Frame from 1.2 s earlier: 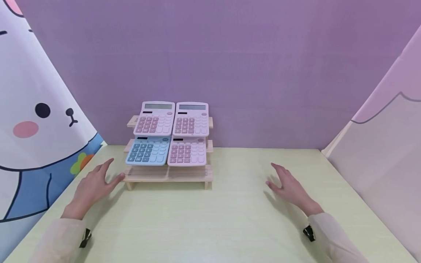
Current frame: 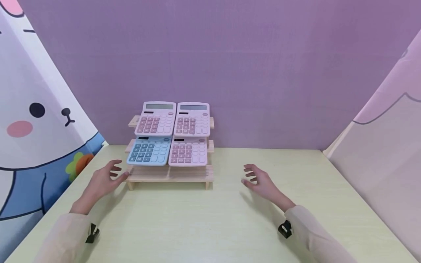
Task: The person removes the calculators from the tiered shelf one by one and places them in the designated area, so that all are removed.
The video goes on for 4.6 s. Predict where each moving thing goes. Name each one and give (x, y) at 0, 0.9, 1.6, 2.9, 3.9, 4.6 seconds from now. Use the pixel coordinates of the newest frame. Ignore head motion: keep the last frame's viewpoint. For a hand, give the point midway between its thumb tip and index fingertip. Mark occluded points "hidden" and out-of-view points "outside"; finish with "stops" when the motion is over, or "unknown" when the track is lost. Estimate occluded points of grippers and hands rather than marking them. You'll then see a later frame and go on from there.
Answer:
right hand: (242, 174) (222, 175) (213, 175) stops

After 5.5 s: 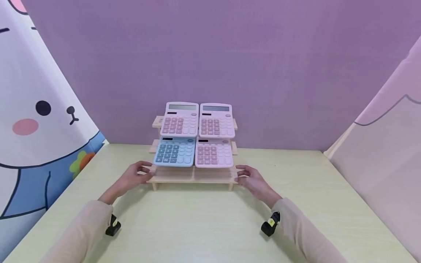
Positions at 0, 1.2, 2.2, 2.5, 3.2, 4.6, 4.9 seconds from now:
right hand: (235, 174) (235, 174) (235, 175) (235, 175) (241, 164) (233, 136) (232, 135)

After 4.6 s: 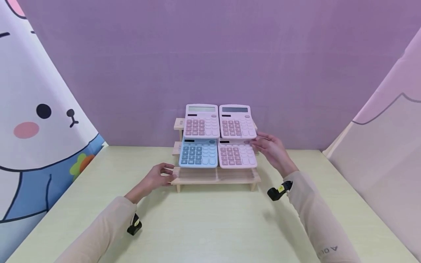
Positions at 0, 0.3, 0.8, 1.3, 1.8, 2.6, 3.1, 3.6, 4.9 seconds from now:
pink calculator: (237, 121) (237, 121) (237, 121) (237, 122) (237, 122) (241, 122) (249, 121) (260, 123) (279, 132)
right hand: (255, 137) (254, 136) (253, 135) (252, 135) (252, 135) (256, 135) (264, 135) (275, 137) (294, 145)

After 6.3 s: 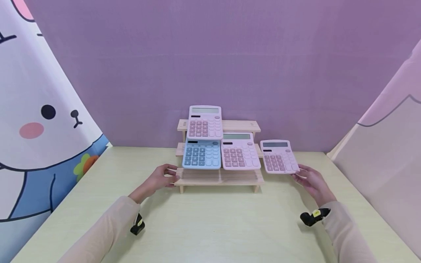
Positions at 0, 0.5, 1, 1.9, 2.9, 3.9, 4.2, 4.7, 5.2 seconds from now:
pink calculator: (279, 156) (278, 161) (277, 163) stops
right hand: (294, 169) (294, 173) (293, 174) (293, 176) (292, 176) (292, 177) (294, 176) (293, 170) (284, 163)

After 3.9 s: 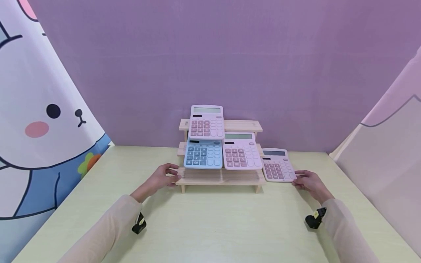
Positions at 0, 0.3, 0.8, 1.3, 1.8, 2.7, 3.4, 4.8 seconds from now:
right hand: (294, 177) (296, 177) (295, 170) (286, 163) (277, 154) (256, 146) (237, 141) (222, 133)

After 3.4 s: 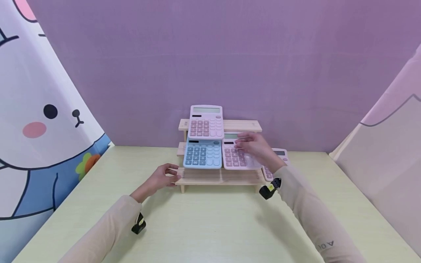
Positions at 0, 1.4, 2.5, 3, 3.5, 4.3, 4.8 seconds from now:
pink calculator: (206, 122) (206, 122) (206, 122) (206, 122) (208, 122) (218, 125) (231, 125)
right hand: (237, 141) (221, 133) (220, 133) (221, 134) (223, 134) (234, 137) (246, 138)

